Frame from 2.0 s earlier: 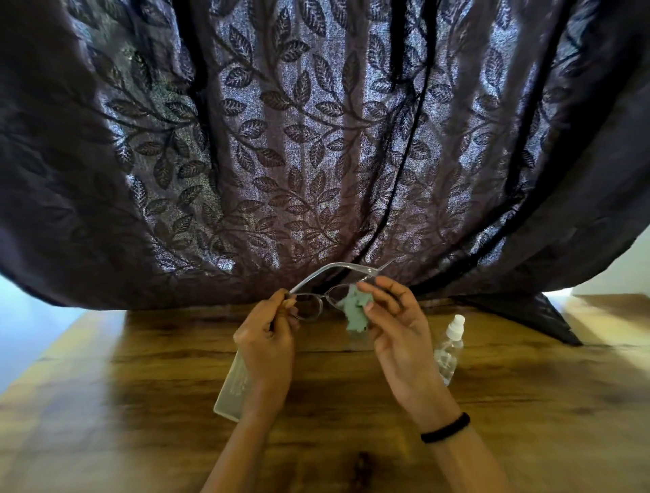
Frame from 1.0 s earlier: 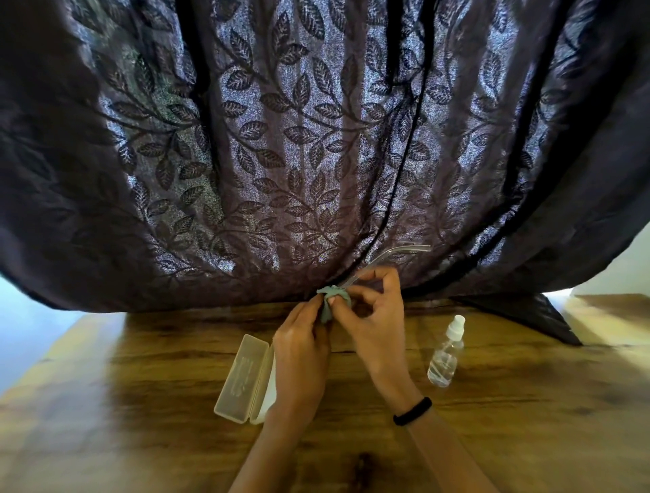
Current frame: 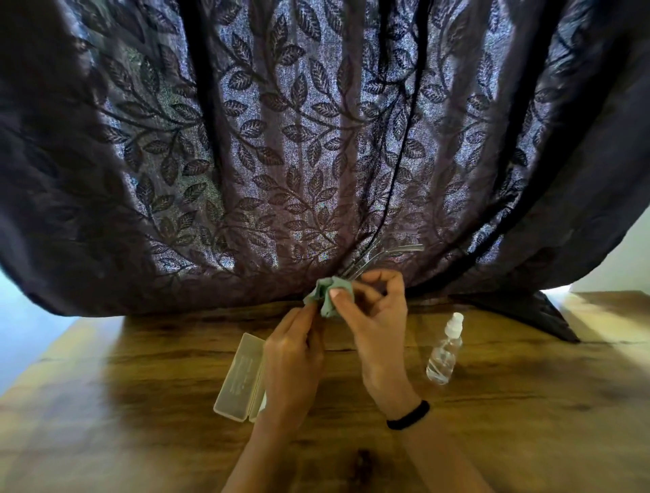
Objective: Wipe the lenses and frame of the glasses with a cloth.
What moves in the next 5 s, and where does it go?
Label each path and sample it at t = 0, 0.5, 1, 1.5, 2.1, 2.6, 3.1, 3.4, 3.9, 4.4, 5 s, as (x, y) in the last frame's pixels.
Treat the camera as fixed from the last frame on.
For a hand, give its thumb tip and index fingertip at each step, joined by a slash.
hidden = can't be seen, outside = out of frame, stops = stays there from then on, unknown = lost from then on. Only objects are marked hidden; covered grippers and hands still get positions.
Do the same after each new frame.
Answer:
clear-framed glasses: (350, 274) (327, 303) (326, 301) (336, 311) (338, 312) (342, 325) (343, 341) (351, 345) (342, 336) (337, 350) (316, 341)
green cleaning cloth: (330, 294) (351, 278) (396, 262) (362, 296) (364, 295) (366, 306) (391, 281) (403, 284) (371, 322) (394, 293) (387, 311)
left hand: (319, 319)/(321, 300) (318, 312)/(316, 300) (298, 309)/(299, 297) (298, 313)/(311, 310) (303, 314)/(315, 311) (308, 325)/(320, 321) (309, 336)/(322, 337) (317, 335)/(332, 334) (306, 328)/(322, 326) (307, 338)/(319, 346) (278, 335)/(288, 329)
right hand: (331, 292)/(360, 279) (358, 269)/(383, 260) (404, 255)/(417, 249) (370, 291)/(386, 279) (370, 299)/(378, 278) (365, 299)/(386, 281) (395, 264)/(428, 252) (412, 267)/(448, 260) (373, 307)/(402, 296) (401, 274)/(439, 258) (392, 295)/(396, 285)

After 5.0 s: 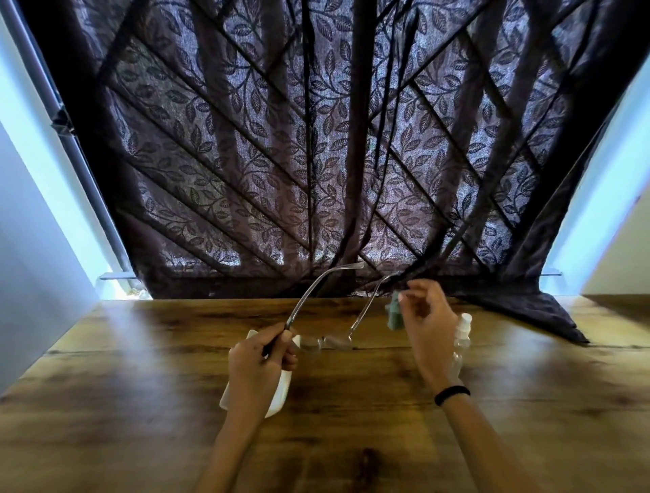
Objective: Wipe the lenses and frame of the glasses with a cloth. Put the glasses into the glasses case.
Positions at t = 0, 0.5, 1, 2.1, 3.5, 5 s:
clear-framed glasses: (323, 340) (331, 326) (340, 323) (344, 337) (265, 362) (276, 368)
green cleaning cloth: (394, 311) (373, 357) stops
left hand: (285, 333)/(295, 327) (279, 333)/(293, 326) (291, 326)/(298, 311) (299, 339)/(310, 313) (274, 392)/(272, 387) (282, 411)/(281, 406)
right hand: (400, 295)/(404, 285) (377, 317)/(375, 297) (387, 312)/(381, 296) (386, 322)/(376, 315) (285, 323)/(284, 323) (299, 340)/(297, 339)

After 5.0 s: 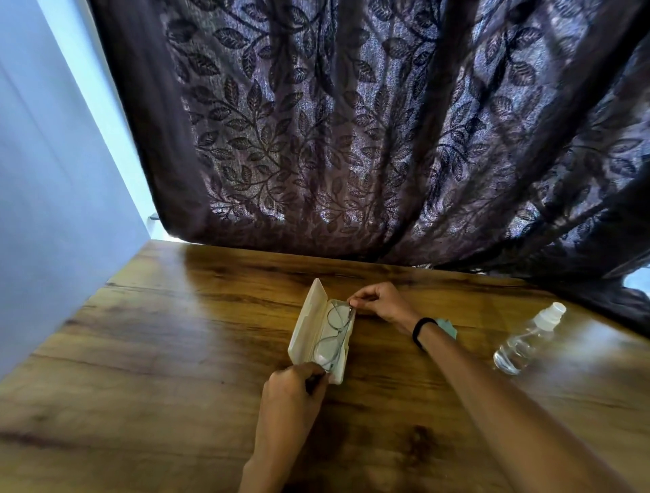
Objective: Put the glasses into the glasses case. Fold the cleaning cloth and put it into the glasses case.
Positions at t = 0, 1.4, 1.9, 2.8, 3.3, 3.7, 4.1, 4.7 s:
clear-framed glasses: (334, 333) (335, 336) (354, 329) stops
green cleaning cloth: (445, 329) (445, 329) (445, 329) (446, 338) (443, 336) (441, 326) (459, 349) (451, 332)
left hand: (333, 375)/(332, 370) (328, 377)/(327, 370) (355, 344)/(354, 337) (421, 325)/(420, 320) (436, 312)/(440, 308) (428, 321)/(425, 308) (436, 318)/(441, 301) (405, 305)/(395, 294)
right hand: (348, 304)/(346, 302) (354, 300)/(351, 297) (404, 301)/(399, 299) (455, 329)/(452, 316) (441, 311)/(438, 302) (463, 299)/(464, 303) (447, 301)/(429, 316) (465, 287)/(461, 287)

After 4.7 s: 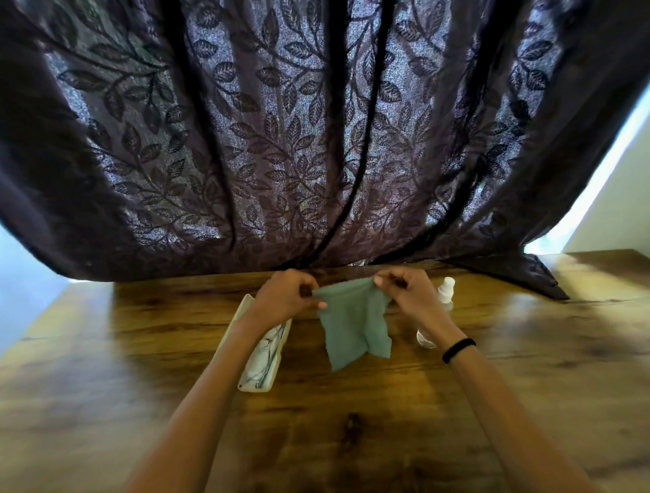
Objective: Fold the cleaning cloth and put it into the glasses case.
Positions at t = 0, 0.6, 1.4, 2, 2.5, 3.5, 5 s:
green cleaning cloth: (354, 320) (353, 320) (353, 360) (351, 347) (352, 346) (350, 351) (326, 348)
left hand: (326, 304)/(317, 295) (327, 332)/(330, 323) (334, 372)/(330, 365) (323, 328)/(320, 326) (330, 362)/(333, 350) (319, 339)/(321, 337) (309, 335)/(311, 327)
right hand: (373, 278)/(370, 279) (379, 323)/(372, 314) (376, 369)/(370, 365) (380, 328)/(372, 325) (384, 363)/(377, 353) (383, 340)/(377, 339) (328, 332)/(335, 326)

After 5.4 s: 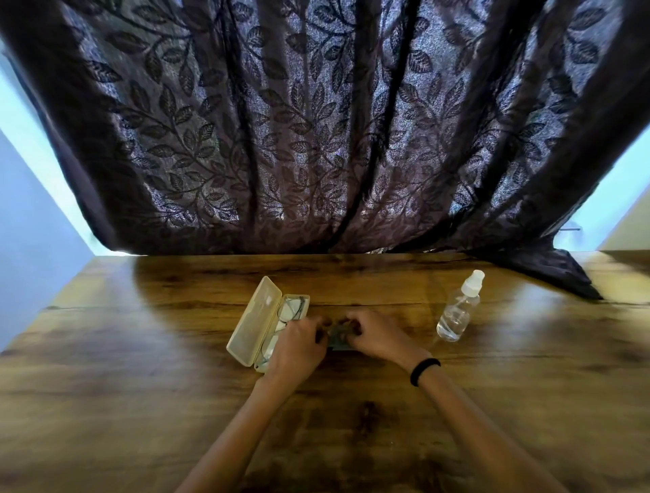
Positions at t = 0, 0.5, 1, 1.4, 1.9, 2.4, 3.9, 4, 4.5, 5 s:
green cleaning cloth: (341, 336) (345, 338) (351, 339) (352, 341) (354, 326) (289, 322) hidden hidden hidden hidden
translucent plastic glasses case: (267, 324) (267, 324) (267, 324) (267, 324) (267, 324) (267, 324) (279, 328) (284, 328) (291, 329) (295, 320)
left hand: (327, 327)/(333, 311) (333, 330)/(332, 314) (338, 330)/(338, 311) (346, 328)/(337, 317) (345, 319)/(342, 316) (282, 322)/(279, 319) (291, 316)/(282, 295) (301, 317)/(284, 292) (315, 315)/(288, 287) (299, 296)/(297, 280)
right hand: (339, 332)/(339, 329) (351, 343)/(354, 330) (363, 340)/(364, 331) (363, 324)/(371, 328) (362, 319)/(369, 316) (291, 303)/(296, 293) (302, 321)/(307, 300) (305, 321)/(306, 301) (312, 310)/(302, 310) (306, 294)/(305, 304)

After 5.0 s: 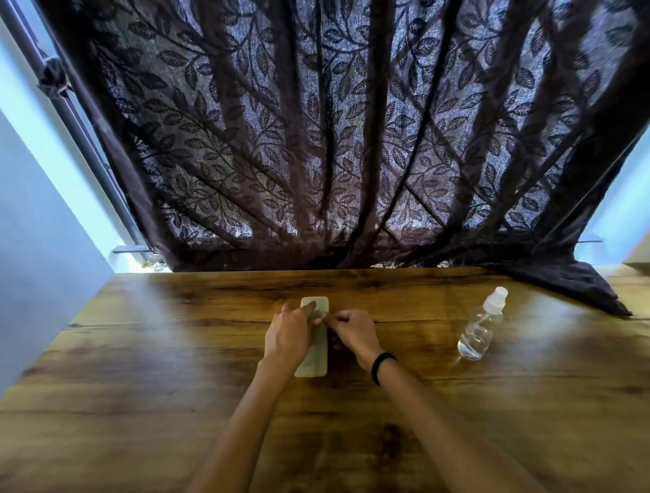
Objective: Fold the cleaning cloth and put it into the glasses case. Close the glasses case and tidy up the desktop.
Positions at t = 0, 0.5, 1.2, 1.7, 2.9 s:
small clear spray bottle: (481, 325) (481, 325) (481, 325) (481, 325) (345, 277)
left hand: (316, 313)/(313, 296) (318, 314)/(312, 296) (320, 301)/(316, 279) (464, 325)/(457, 291) (350, 275)/(333, 269)
right hand: (322, 311)/(322, 321) (322, 310)/(326, 328) (335, 303)/(338, 320) (487, 262)/(489, 259) (347, 247)/(344, 242)

